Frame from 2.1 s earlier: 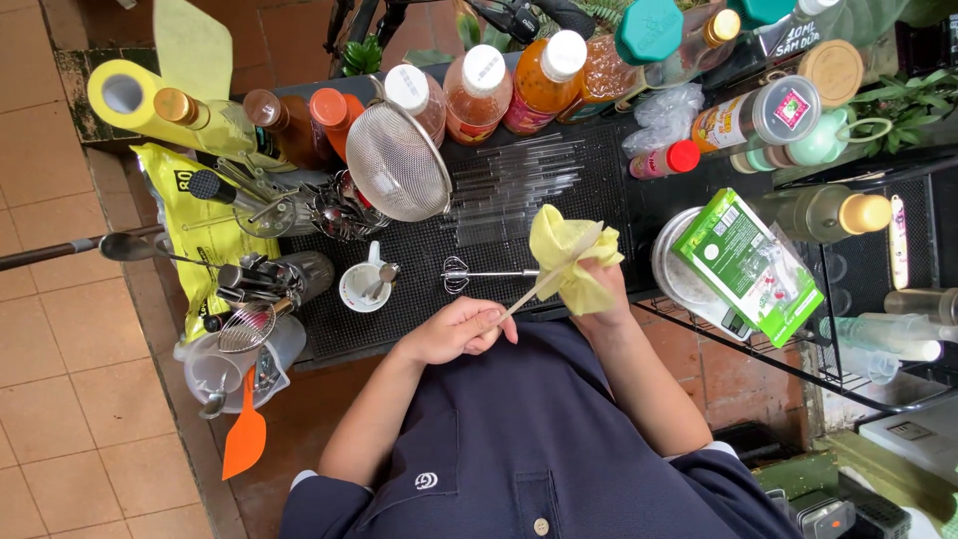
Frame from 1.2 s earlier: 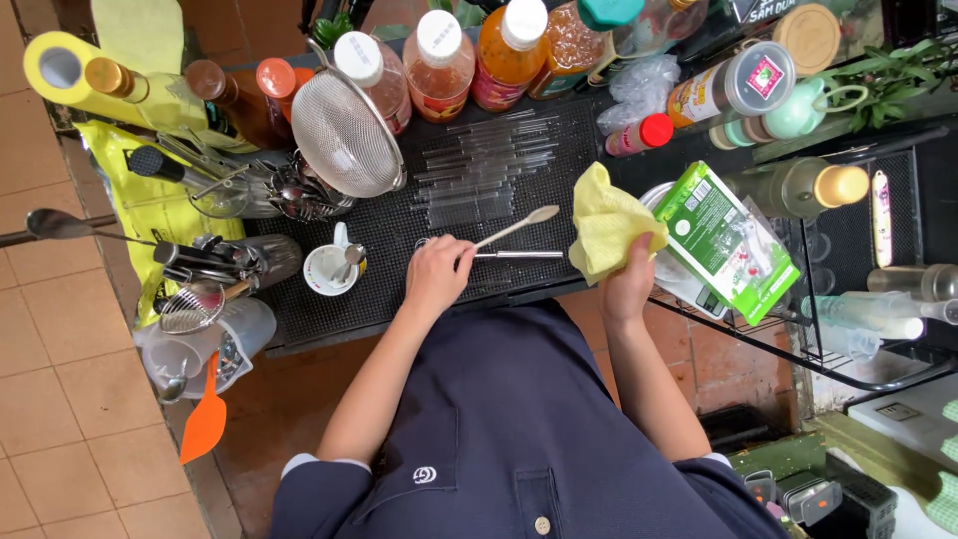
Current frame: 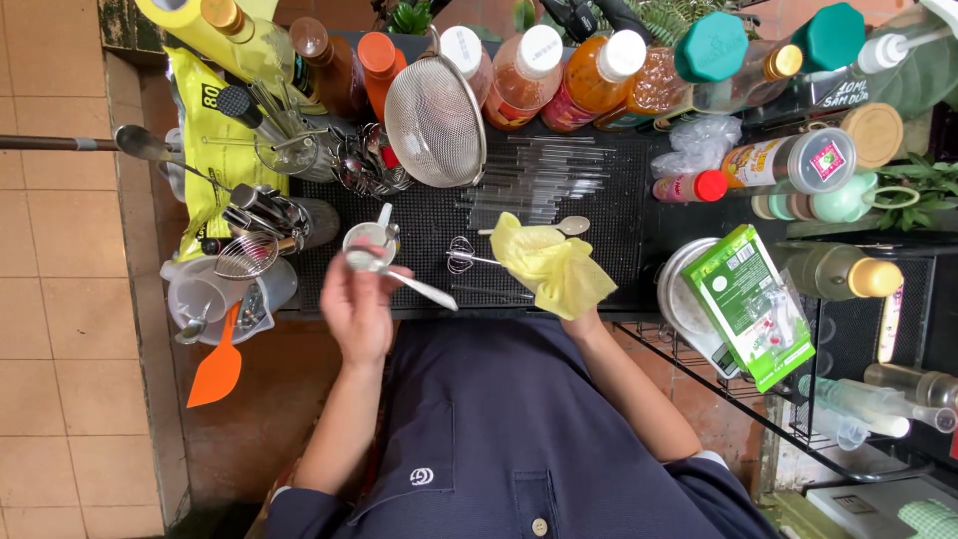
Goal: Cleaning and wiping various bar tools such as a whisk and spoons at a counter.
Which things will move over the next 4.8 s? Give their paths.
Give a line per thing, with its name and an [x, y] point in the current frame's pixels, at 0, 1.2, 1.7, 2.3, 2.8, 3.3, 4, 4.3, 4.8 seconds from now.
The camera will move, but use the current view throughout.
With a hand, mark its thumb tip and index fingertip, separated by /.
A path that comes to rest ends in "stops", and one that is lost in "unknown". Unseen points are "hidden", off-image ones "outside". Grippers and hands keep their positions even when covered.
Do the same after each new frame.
yellow cloth: [549, 265] [537, 284] [519, 283] [480, 286] [485, 268] [501, 268] [571, 235] [459, 263] [471, 248]
metal spoon: [401, 279] [497, 306] [476, 296] [440, 291] [437, 280] [440, 282] [377, 236] [458, 270] [455, 278]
left hand: [363, 267]/[365, 242] [486, 312]/[488, 304] [448, 301]/[434, 319] [414, 293]/[409, 313] [404, 289]/[389, 305] [402, 294]/[378, 308] [334, 282]/[360, 301] [418, 302]/[437, 312] [420, 307]/[432, 314]
right hand: [555, 267]/[544, 245] [536, 282]/[544, 271] [530, 261]/[528, 281] [483, 270]/[477, 267] [476, 259]/[482, 260] [492, 261]/[493, 256] [583, 225]/[568, 195] [461, 283]/[461, 246] [475, 260]/[475, 232]

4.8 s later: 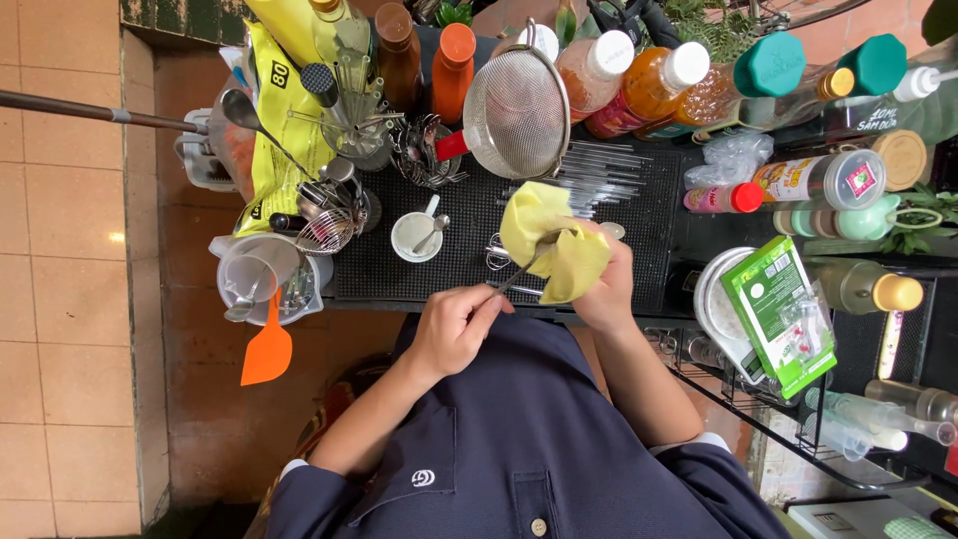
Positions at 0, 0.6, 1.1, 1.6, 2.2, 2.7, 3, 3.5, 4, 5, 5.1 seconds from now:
yellow cloth: [551, 243] [569, 257] [502, 287] [562, 255] [582, 257] [601, 255] [632, 244] [645, 246] [687, 247] [647, 257] [647, 254]
metal spoon: [519, 273] [536, 279] [512, 273] [530, 285] [555, 281] [583, 275] [619, 268] [641, 270] [677, 262] [723, 254] [732, 247]
left hand: [498, 298]/[505, 306] [507, 307]/[504, 319] [509, 316]/[510, 315] [506, 319]/[485, 329] [527, 306]/[507, 320] [551, 292]/[541, 304] [589, 290]/[577, 303] [636, 279]/[616, 294] [666, 270]/[651, 285] [680, 282]/[670, 287] [682, 280]/[672, 286]
right hand: [555, 253]/[554, 227] [574, 248]/[568, 232] [502, 304]/[493, 287] [565, 251]/[559, 235] [578, 260]/[582, 239] [603, 261]/[608, 243] [654, 243]/[645, 224] [662, 252]/[657, 224] [692, 247]/[678, 241] [649, 271]/[631, 254] [648, 276]/[627, 259]

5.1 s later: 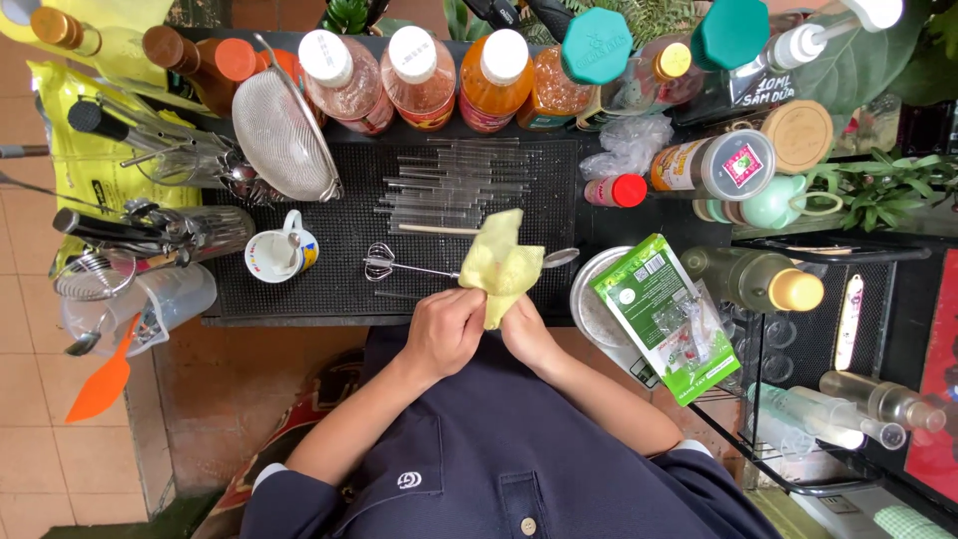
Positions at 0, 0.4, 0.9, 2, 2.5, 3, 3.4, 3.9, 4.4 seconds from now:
yellow cloth: [498, 265] [543, 278] [562, 275] [431, 268] [389, 270] [379, 277] [395, 263] [401, 254] [344, 285]
metal spoon: [545, 265] [506, 304] [493, 302] [332, 296] [343, 265] [359, 270] [311, 300] [303, 308] [321, 263]
left hand: [485, 305]/[478, 311] [490, 310]/[485, 339] [461, 307]/[455, 344] [297, 302]/[306, 334] [311, 305]/[319, 327] [323, 307]/[331, 328] [294, 319]/[283, 333] [289, 323]/[278, 339] [287, 320]/[291, 322]
right hand: [496, 290]/[480, 271] [536, 287]/[525, 277] [584, 265]/[562, 247] [420, 261]/[424, 245] [372, 269]/[374, 255] [370, 288]/[361, 280] [388, 252]/[385, 249] [394, 249]/[390, 247] [337, 290]/[335, 283]

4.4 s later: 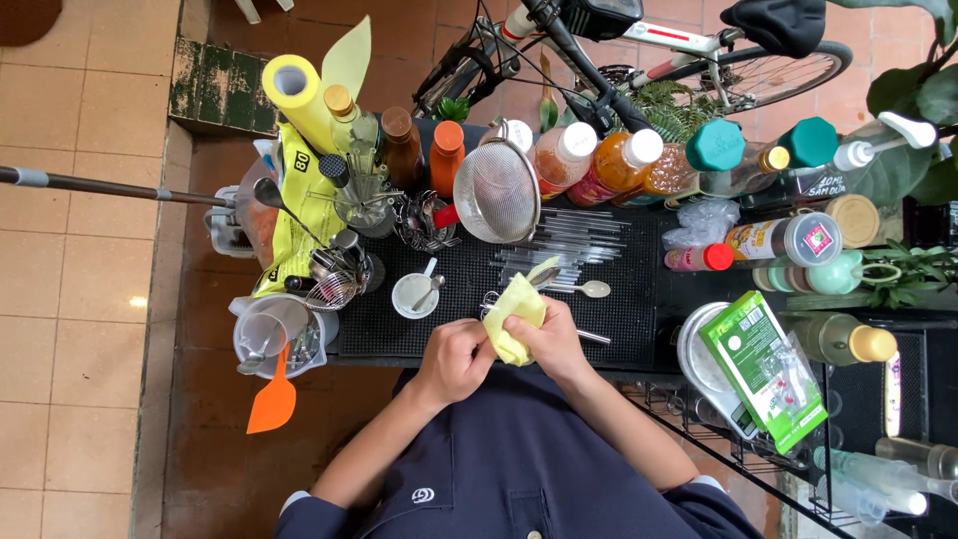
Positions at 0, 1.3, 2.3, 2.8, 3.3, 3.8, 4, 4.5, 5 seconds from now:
yellow cloth: [515, 314] [543, 294] [484, 340] [494, 337] [497, 328] [506, 321] [515, 324] [548, 308] [549, 301]
metal spoon: [531, 289] [506, 331] [449, 329] [449, 325] [476, 324] [501, 323] [511, 322] [532, 320] [549, 307]
left hand: [498, 337]/[494, 340] [503, 336]/[492, 343] [446, 321]/[420, 324] [415, 293]/[406, 307] [476, 314]/[457, 326] [475, 315]/[462, 323] [477, 320]/[471, 328] [513, 361]/[503, 356] [503, 346]/[496, 340]
right hand: [510, 319]/[503, 313] [538, 297]/[533, 283] [473, 362]/[471, 359] [485, 352]/[483, 351] [487, 340]/[483, 341] [510, 315]/[500, 319] [525, 316]/[520, 309] [552, 305]/[551, 287] [573, 297]/[560, 274]

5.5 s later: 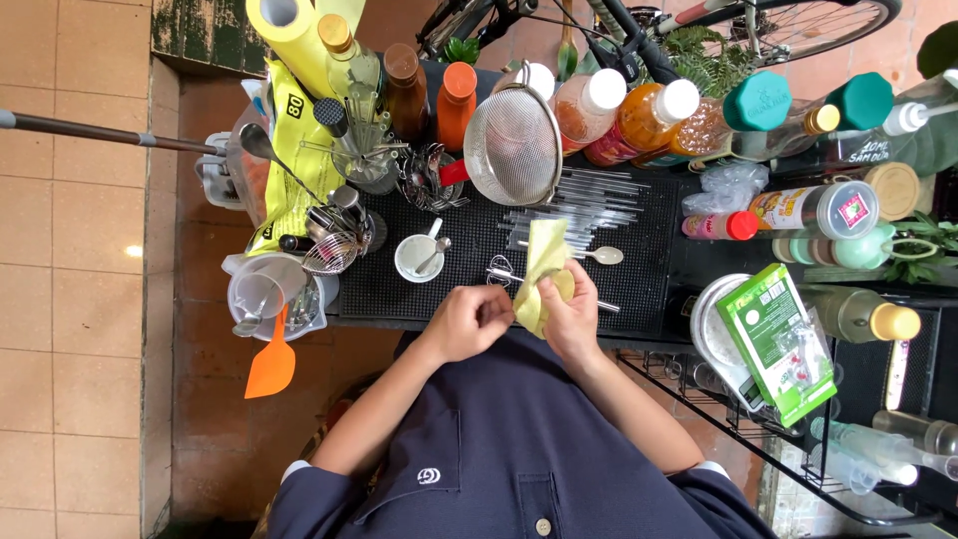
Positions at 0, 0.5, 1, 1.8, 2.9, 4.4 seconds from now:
yellow cloth: [543, 274] [538, 279] [555, 271] [526, 274] [566, 273] [567, 251]
metal spoon: [516, 304] [534, 278] [543, 282] [511, 268] [528, 303] [526, 298]
left hand: [510, 319]/[503, 319] [512, 308]/[512, 301] [506, 324]/[509, 305] [500, 300]/[494, 306] [511, 323]/[502, 324] [504, 315]/[500, 324]
right hand: [545, 279]/[545, 267] [551, 273]/[537, 266] [558, 277]/[554, 254] [540, 286]/[520, 288] [571, 281]/[567, 269] [564, 276]/[562, 260]

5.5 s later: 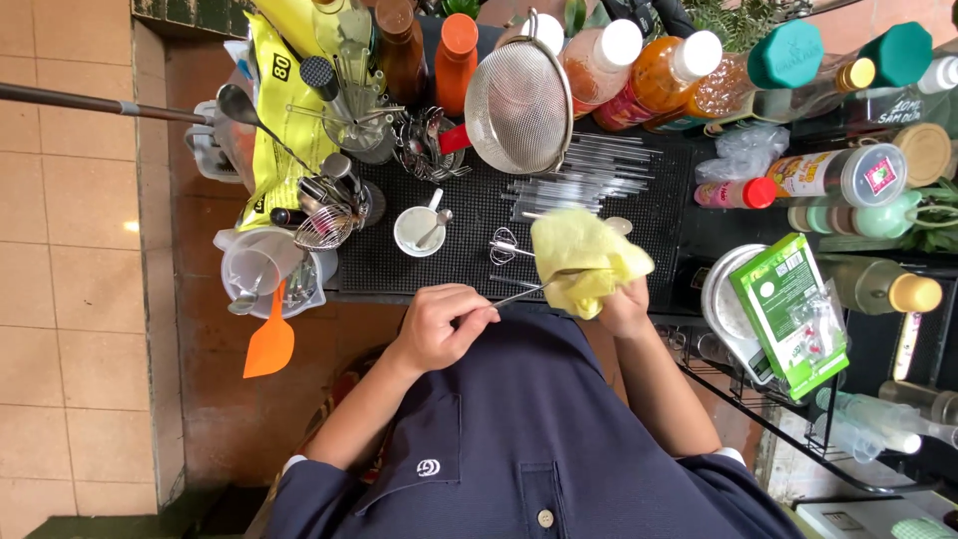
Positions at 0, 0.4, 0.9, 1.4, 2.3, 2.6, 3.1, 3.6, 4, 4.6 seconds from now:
yellow cloth: [587, 260] [576, 227] [512, 266] [594, 224] [590, 226] [586, 234] [569, 230] [526, 247] [538, 249] [502, 248]
metal spoon: [525, 290] [527, 268] [536, 257] [532, 272] [455, 252] stops
metal spoon: [434, 228] [434, 228] [434, 228] [434, 228] [434, 228] [432, 226] [444, 242] [496, 292] [485, 284] [424, 302]
left hand: [491, 310]/[489, 316] [494, 300]/[498, 310] [495, 300]/[498, 300] [502, 299]/[490, 309] [442, 262]/[430, 279] [436, 234]/[431, 235] [438, 236]/[442, 229] [509, 300]/[503, 289] [483, 287]/[479, 286] [425, 293]/[421, 294]
right hand: [595, 275]/[584, 233] [598, 252]/[582, 227] [511, 292]/[502, 277] [591, 231]/[582, 219] [608, 230]/[592, 214] [607, 232]/[589, 214] [587, 242]/[568, 225] [525, 280]/[518, 275] [528, 270]/[526, 260] [489, 272]/[487, 251]

